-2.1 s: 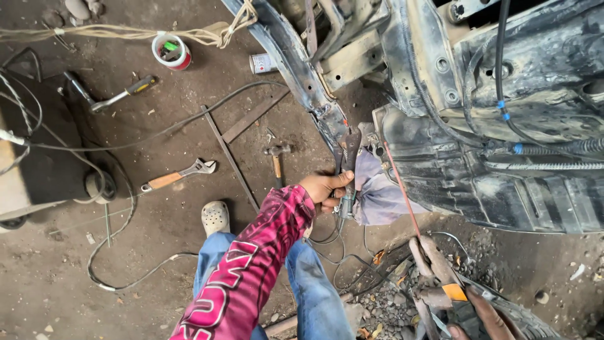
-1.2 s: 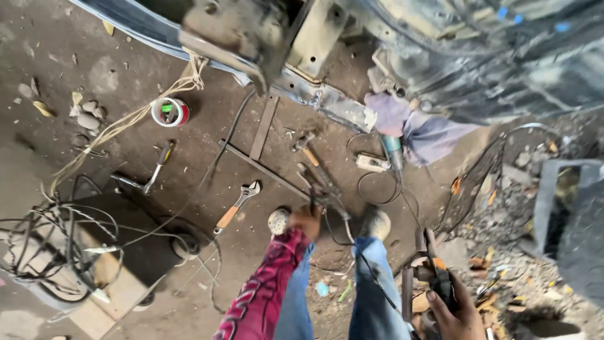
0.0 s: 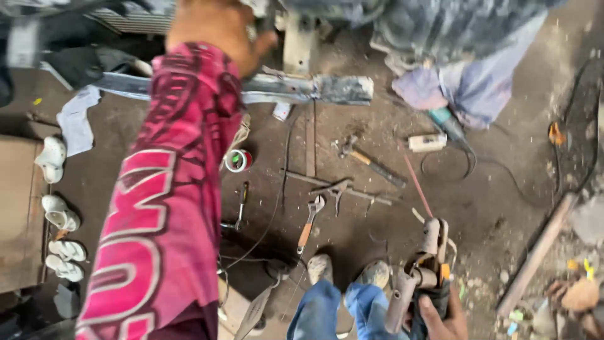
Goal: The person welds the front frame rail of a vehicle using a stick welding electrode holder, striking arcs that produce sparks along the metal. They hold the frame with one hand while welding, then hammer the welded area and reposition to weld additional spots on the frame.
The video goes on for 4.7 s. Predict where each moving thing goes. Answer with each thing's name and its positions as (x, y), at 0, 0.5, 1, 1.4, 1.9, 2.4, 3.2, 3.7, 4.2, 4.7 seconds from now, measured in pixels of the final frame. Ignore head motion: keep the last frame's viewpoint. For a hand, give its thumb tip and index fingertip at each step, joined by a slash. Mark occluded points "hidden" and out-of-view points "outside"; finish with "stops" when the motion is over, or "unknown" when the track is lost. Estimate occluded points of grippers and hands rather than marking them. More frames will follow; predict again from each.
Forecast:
welding electrode holder with rod: (429, 271) (367, 243) (321, 205) (306, 187) (302, 186) (300, 182) stops
left hand: (275, 40)/(244, 24) (259, 34)/(228, 24) (261, 29)/(237, 22) (250, 26)/(230, 31) (242, 24)/(229, 28) (247, 20)/(229, 28) (246, 19)/(227, 27) (247, 19)/(225, 30) (240, 20)/(226, 28) (241, 21)/(225, 27)
right hand: (424, 298)/(427, 275) (363, 267)/(371, 245) (309, 223)/(330, 213) (294, 199)/(315, 193) (292, 198)/(311, 191) (290, 194)/(311, 187) (287, 193)/(303, 185) (287, 193)/(307, 185) (288, 196)/(307, 189) (287, 192)/(306, 184)

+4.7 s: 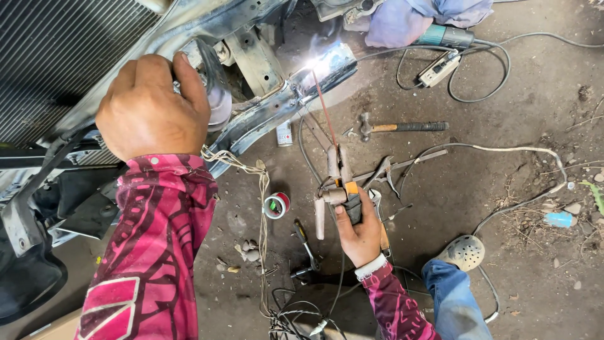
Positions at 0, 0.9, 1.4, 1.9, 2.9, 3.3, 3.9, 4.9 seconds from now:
left hand: (175, 66)/(165, 83) (172, 53)/(163, 82) (162, 58)/(158, 81) (170, 59)/(162, 80) (167, 58)/(161, 78) (170, 56)/(162, 84) (170, 61)/(162, 78) (169, 54)/(161, 82)

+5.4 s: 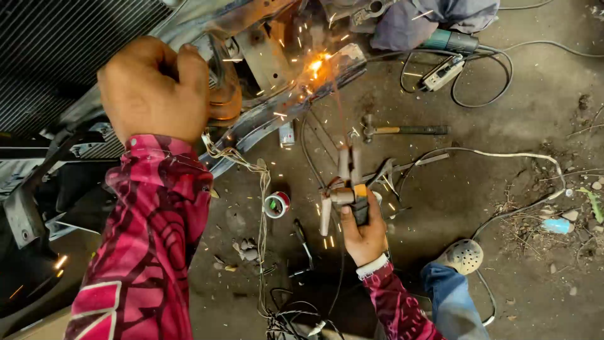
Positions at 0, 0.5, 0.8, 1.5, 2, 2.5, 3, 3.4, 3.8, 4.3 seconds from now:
left hand: (186, 47)/(176, 73) (185, 47)/(178, 74) (184, 50)/(176, 75) (181, 52)/(176, 74) (184, 48)/(177, 74) (181, 59)/(173, 77) (185, 54)/(176, 73) stops

